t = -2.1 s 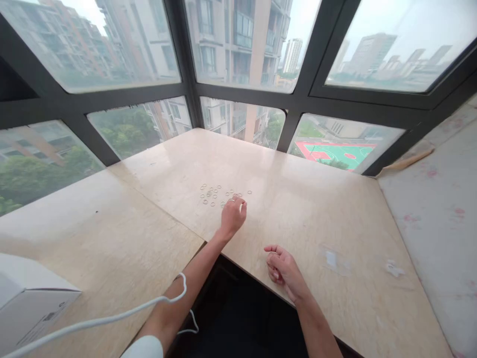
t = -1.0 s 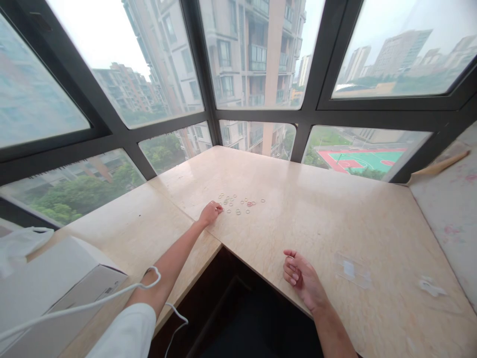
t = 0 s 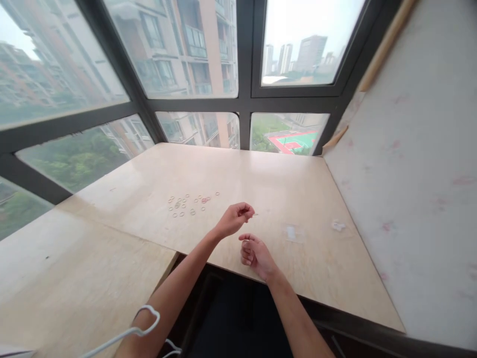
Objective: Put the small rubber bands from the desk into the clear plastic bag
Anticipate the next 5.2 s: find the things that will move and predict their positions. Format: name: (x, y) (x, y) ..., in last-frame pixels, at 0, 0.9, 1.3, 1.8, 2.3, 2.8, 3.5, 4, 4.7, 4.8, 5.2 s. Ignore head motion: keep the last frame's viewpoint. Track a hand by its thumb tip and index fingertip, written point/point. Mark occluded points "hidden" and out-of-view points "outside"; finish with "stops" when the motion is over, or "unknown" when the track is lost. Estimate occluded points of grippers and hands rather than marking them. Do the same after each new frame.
small rubber band: (256, 214) (287, 216) hidden hidden hidden hidden hidden hidden hidden hidden hidden
small rubber band: (183, 206) (183, 206) (183, 206) (183, 206) (183, 206) (185, 207) (188, 206) (227, 216) (291, 227) (290, 226) hidden
left hand: (254, 213)/(253, 216) (281, 215)/(286, 217) (235, 219)/(237, 219) (212, 240)/(217, 240) (212, 260)/(218, 247) (215, 263)/(218, 247) (215, 263)/(218, 247) (218, 282)/(225, 264) (227, 344)/(250, 338) (230, 346)/(252, 329) (236, 287)/(242, 273)
right hand: (243, 243)/(243, 239) (245, 243)/(251, 244) (243, 243)/(243, 239) (206, 221)/(205, 221) (186, 208)/(184, 209) (186, 207)/(189, 210) (186, 206)/(189, 209) (227, 214)/(230, 216) (293, 228)/(293, 229) (292, 227)/(291, 228) (296, 224)/(294, 225)

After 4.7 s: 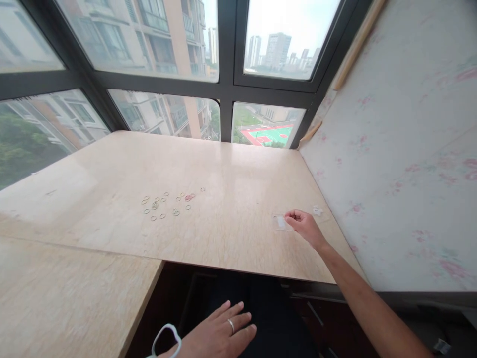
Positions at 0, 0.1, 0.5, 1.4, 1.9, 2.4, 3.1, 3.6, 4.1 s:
small rubber band: (154, 218) (154, 218) (154, 218) (154, 218) (154, 218) (154, 218) (152, 222) (225, 211) (277, 212)
left hand: (238, 347)/(261, 334) (242, 347)/(262, 324) (239, 286)/(242, 270) (224, 240)/(226, 238) (161, 220)/(163, 217) (151, 223)/(156, 221) (154, 222)/(153, 225) (227, 210)/(221, 214) (274, 210)/(277, 213)
right hand: (285, 218)/(285, 219) (284, 217)/(283, 218) (288, 214)/(286, 215) (292, 226)/(287, 227) (287, 243)/(283, 242) (289, 243)/(284, 243) stops

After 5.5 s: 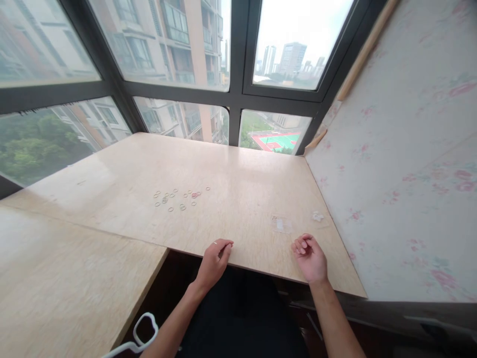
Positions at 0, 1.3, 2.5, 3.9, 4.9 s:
small rubber band: (171, 210) (171, 210) (199, 210) (279, 220) hidden
left hand: (230, 245)/(234, 246) (215, 280)/(222, 281) (213, 277)/(220, 279) (208, 250)/(214, 251) (182, 199)/(184, 198)
right hand: (304, 239)/(306, 239) (176, 211)/(165, 210) (197, 213)/(199, 201) (281, 222)/(279, 220) (269, 245)/(266, 245)

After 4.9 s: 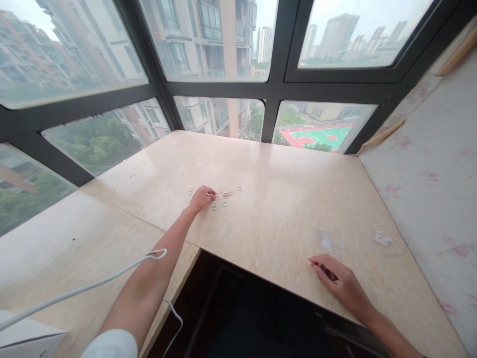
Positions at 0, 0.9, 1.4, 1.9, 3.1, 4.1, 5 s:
small rubber band: hidden (227, 185) (286, 210) (327, 231) hidden hidden hidden
left hand: (214, 197)/(216, 196) (229, 183)/(225, 187) (287, 204)/(279, 209) (317, 221)/(324, 225) (253, 237)/(256, 240) (241, 250)/(245, 249) (243, 251)/(246, 249)
right hand: (315, 266)/(309, 264) (316, 266)/(309, 263) (317, 265)/(307, 262) (318, 265)/(308, 261) (314, 266)/(308, 265) (215, 187)/(212, 185) (212, 189)/(208, 188)

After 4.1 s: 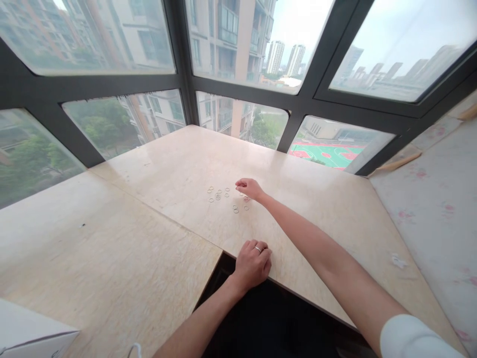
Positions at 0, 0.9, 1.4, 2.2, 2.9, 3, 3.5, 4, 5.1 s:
small rubber band: (227, 189) (230, 189) (256, 195) (356, 238) (355, 240) hidden hidden hidden hidden
left hand: (267, 256)/(271, 256) (269, 258)/(271, 256) (268, 256)/(271, 256) (274, 240)/(272, 239) (274, 239)/(272, 238) (274, 239)/(272, 239) (274, 240)/(273, 239) (265, 229)/(266, 229) (235, 213)/(236, 212)
right hand: (238, 188)/(235, 186) (232, 190)/(228, 188) (257, 198)/(256, 194) (361, 244)/(356, 235) (360, 244)/(353, 236) (361, 244)/(353, 236) (389, 262)/(384, 255) (389, 273)/(383, 268) (388, 275)/(381, 268)

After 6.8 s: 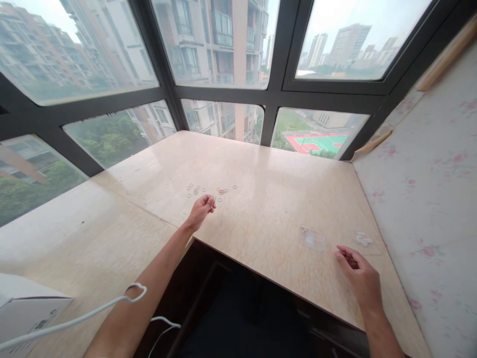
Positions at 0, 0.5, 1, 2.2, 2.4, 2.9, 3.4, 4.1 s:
small rubber band: (214, 204) (265, 215) (310, 231) hidden hidden hidden hidden hidden
small rubber band: (220, 200) (220, 200) (220, 200) (220, 200) (220, 200) (220, 200) (219, 201) (254, 220)
left hand: (215, 197)/(214, 203) (266, 211)/(261, 218) (304, 231)/(310, 235) (205, 207)/(206, 205) (204, 208)/(205, 206) stops
right hand: (336, 253)/(337, 248) (338, 252)/(336, 247) (339, 250)/(336, 246) (341, 250)/(343, 246) (293, 234)/(293, 230) (222, 204)/(218, 204) (218, 204)/(218, 203) (254, 223)/(257, 224)

